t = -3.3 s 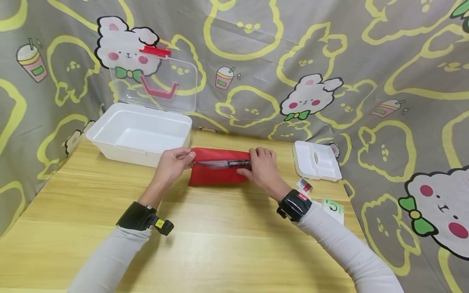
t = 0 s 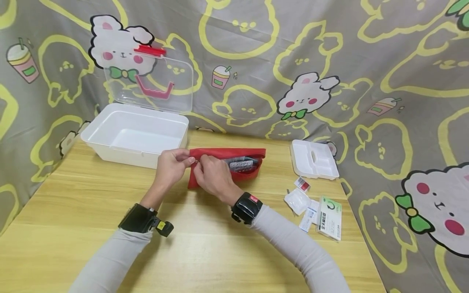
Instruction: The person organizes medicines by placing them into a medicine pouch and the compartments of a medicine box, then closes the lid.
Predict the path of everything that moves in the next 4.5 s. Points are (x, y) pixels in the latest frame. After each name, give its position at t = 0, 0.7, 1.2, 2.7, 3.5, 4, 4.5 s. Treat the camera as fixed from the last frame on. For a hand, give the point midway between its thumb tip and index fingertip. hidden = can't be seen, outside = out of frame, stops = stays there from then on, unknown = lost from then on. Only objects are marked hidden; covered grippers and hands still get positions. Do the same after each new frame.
red zippered medicine pouch: (228, 166) (217, 167) (212, 168) stops
left hand: (193, 158) (186, 156) (177, 157) (171, 157) (170, 160) (170, 160) (172, 166)
right hand: (201, 168) (221, 167) (242, 167) (258, 166) (247, 163) (244, 166) (245, 168)

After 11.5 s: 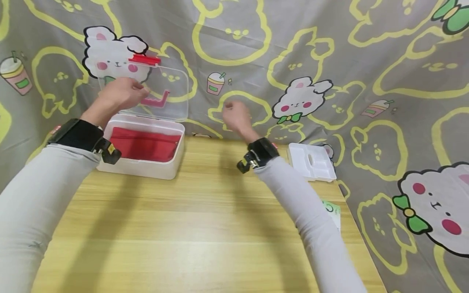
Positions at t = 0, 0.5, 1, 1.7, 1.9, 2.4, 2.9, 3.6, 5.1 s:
white compartment tray: (311, 162) (311, 162) (311, 162) (310, 162) (310, 162) (310, 163) (291, 162) (256, 173) (220, 187)
left hand: (143, 89) (178, 104) (189, 132) (245, 170) (252, 170) (251, 171) (247, 169) (227, 166) (195, 169)
right hand: (225, 107) (284, 124) (314, 141) (323, 156) (323, 160) (318, 162) (297, 159) (262, 170) (221, 188)

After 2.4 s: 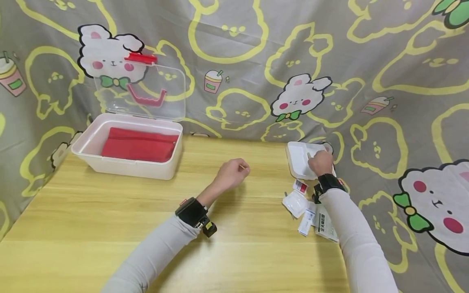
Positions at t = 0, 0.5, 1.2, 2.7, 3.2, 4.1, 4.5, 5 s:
white compartment tray: (309, 161) (290, 160) (254, 172) (218, 186) stops
left hand: (250, 170) (245, 168) (226, 165) (193, 169) (192, 174) stops
right hand: (317, 160) (296, 158) (261, 169) (219, 188) (218, 189) (225, 184) (271, 166) (324, 186)

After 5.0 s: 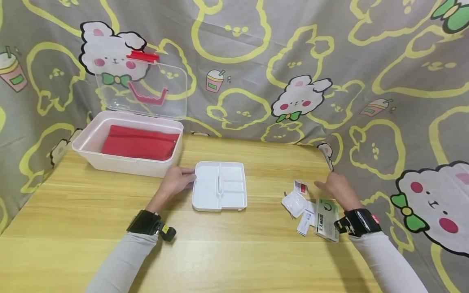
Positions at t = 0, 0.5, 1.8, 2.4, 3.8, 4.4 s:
green and white medicine carton: (328, 220) (329, 223) (316, 194) (262, 170) (205, 177) (204, 181)
right hand: (323, 186) (325, 209) (313, 186) (260, 163) (203, 162) (202, 164)

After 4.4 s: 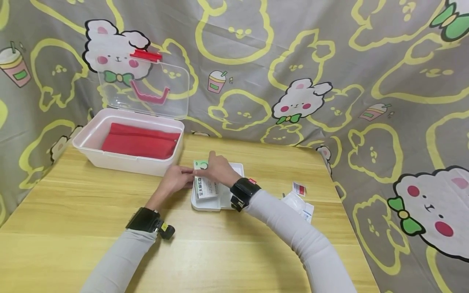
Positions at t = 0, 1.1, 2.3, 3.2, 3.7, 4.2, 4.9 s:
right hand: (203, 164) (213, 171) (212, 175) (217, 168) (261, 156) (301, 175) (303, 190)

